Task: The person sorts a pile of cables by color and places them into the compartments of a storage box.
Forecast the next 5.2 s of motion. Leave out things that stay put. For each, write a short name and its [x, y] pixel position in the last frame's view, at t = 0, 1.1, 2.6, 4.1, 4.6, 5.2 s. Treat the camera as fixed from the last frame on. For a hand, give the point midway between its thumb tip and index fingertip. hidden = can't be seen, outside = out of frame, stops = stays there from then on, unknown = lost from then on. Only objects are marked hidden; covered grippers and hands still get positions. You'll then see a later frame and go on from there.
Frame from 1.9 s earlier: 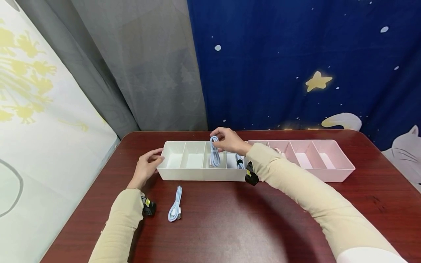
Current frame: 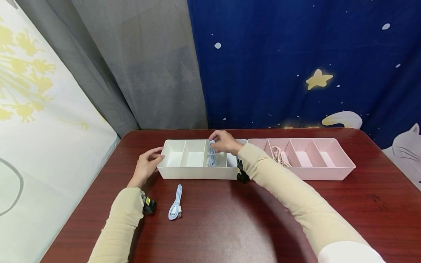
right hand: [206, 144] [204, 146] [203, 147] [202, 152] [203, 157] [200, 160]

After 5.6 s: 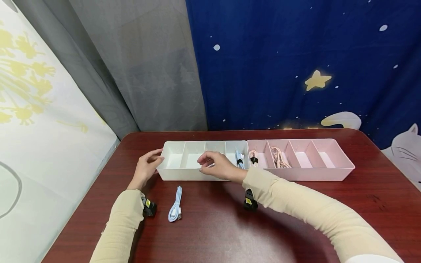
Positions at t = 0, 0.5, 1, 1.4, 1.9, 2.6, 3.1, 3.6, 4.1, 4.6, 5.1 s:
right hand: [196, 167] [190, 174] [184, 182] [181, 185] [179, 187] [175, 192] [174, 191] [173, 193] stops

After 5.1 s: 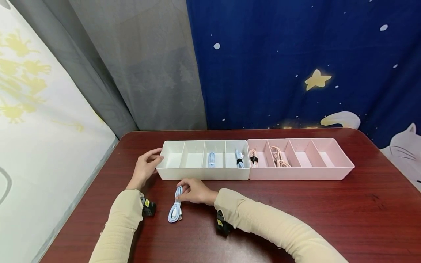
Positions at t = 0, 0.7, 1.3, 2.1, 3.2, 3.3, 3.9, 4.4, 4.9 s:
light blue coiled cable: [176, 205] [178, 204] [181, 204] [185, 203] [192, 195] [192, 194] [192, 186] [190, 172] [191, 158]
right hand: [173, 195] [173, 193] [176, 193] [179, 193] [185, 185] [185, 183] [185, 174] [184, 161] [184, 148]

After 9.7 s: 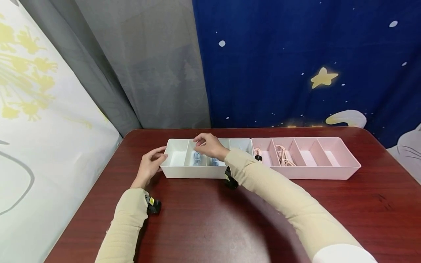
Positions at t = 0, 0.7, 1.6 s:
right hand: [190, 146] [192, 160] [221, 165]

